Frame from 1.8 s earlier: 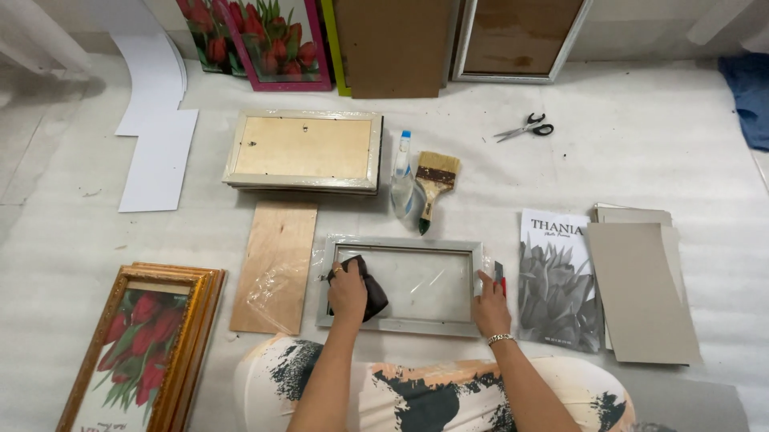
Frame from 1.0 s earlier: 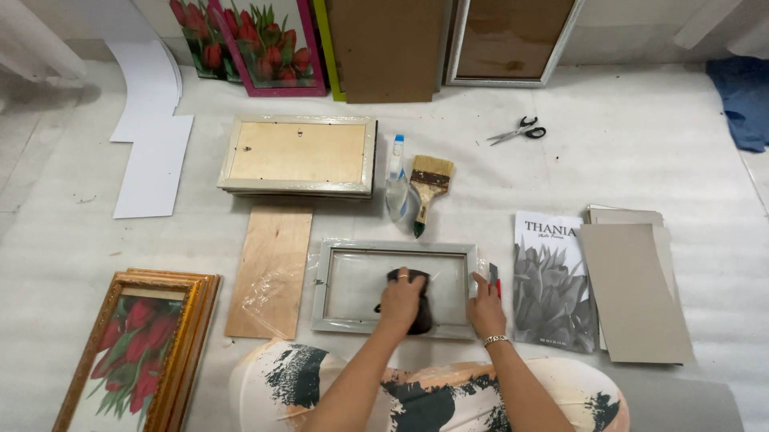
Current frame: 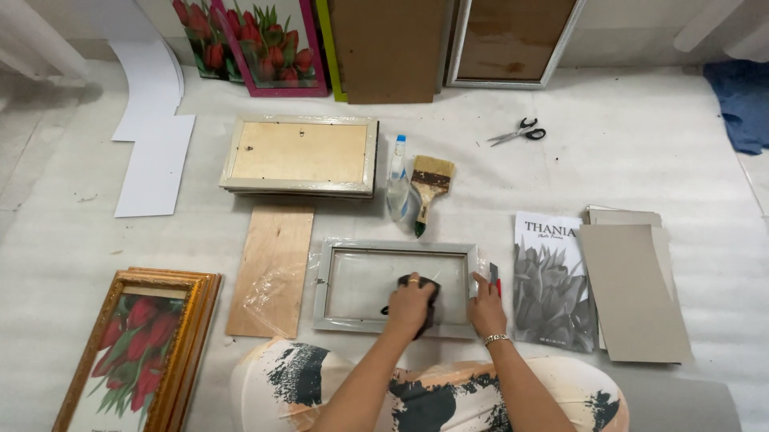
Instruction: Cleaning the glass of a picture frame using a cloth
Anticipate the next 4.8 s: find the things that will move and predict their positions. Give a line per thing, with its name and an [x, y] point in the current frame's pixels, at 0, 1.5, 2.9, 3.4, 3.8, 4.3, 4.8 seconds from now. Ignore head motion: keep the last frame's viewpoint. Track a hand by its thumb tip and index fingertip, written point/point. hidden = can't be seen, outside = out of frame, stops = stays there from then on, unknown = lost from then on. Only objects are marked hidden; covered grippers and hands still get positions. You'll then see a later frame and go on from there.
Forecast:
dark cleaning cloth: [416, 302] [352, 297] [402, 298] [414, 301] [439, 304] [352, 302] [364, 301]
left hand: [424, 295]/[431, 293] [362, 299]/[375, 298] [416, 299]/[422, 302] [423, 304]/[432, 305] [451, 309]/[460, 309] [371, 304]/[372, 306] [378, 300]/[385, 301]

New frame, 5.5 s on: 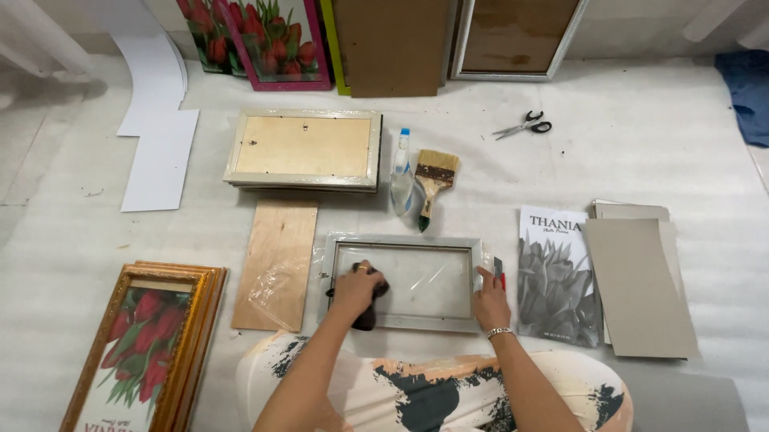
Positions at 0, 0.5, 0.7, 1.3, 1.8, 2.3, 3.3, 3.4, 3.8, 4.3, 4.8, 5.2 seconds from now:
dark cleaning cloth: [362, 296] [445, 293] [439, 294] [393, 284] [396, 281] [392, 276] [389, 275] [414, 278] [432, 280] [355, 270] [420, 271] [429, 275]
left hand: [368, 286]/[381, 284] [454, 287]/[460, 283] [448, 287]/[457, 282] [400, 276]/[403, 260] [402, 272]/[410, 259] [397, 261]/[398, 253] [391, 266]/[392, 251] [417, 265]/[420, 254] [439, 273]/[448, 263] [358, 262]/[360, 246] [426, 260]/[431, 251] [436, 265]/[440, 253]

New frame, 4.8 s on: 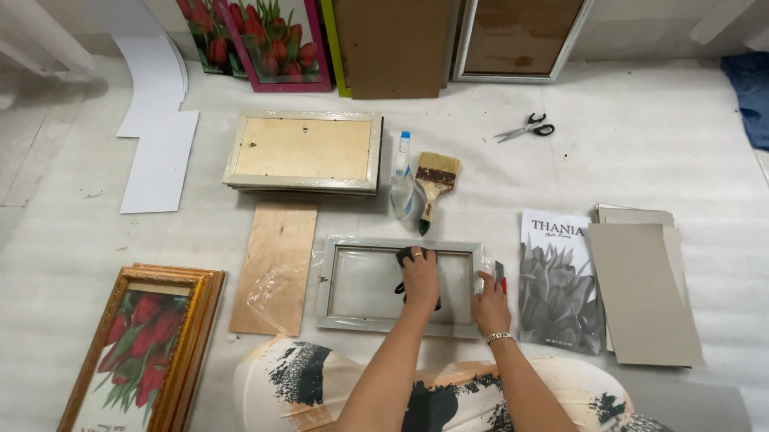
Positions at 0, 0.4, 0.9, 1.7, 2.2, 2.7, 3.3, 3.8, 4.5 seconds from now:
dark cleaning cloth: [418, 277] [428, 281] [357, 280] [394, 294] [411, 297] [401, 298] [420, 309] [373, 306] [439, 312]
left hand: [425, 266]/[429, 257] [435, 271]/[439, 258] [360, 272]/[357, 256] [402, 292]/[406, 272] [419, 286]/[420, 278] [410, 298]/[418, 286] [432, 299]/[434, 285] [378, 291]/[382, 277] [446, 298]/[447, 291]

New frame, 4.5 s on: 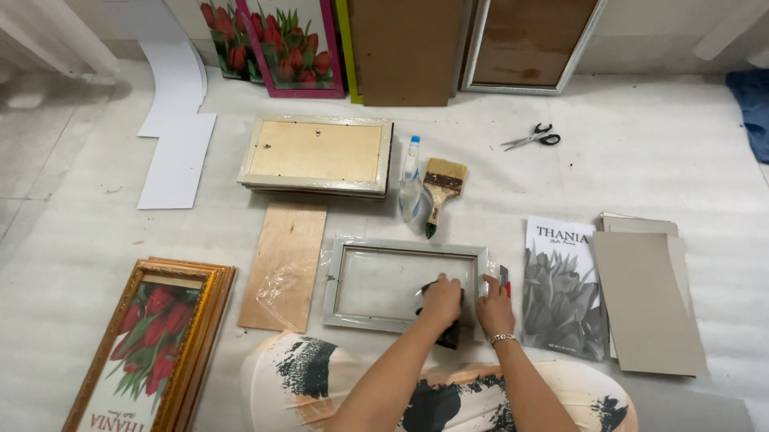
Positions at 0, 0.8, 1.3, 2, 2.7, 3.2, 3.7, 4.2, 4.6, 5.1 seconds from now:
dark cleaning cloth: [443, 313] [364, 319] [448, 317] [369, 319] [393, 296] [445, 293] [373, 279] [449, 284] [401, 283] [412, 282]
left hand: [451, 299]/[452, 292] [365, 303]/[363, 294] [457, 304]/[457, 294] [376, 306]/[374, 295] [401, 292]/[402, 268] [462, 297]/[456, 270] [378, 270]/[369, 252] [455, 267]/[458, 260] [412, 276]/[415, 261] [419, 267]/[417, 256]

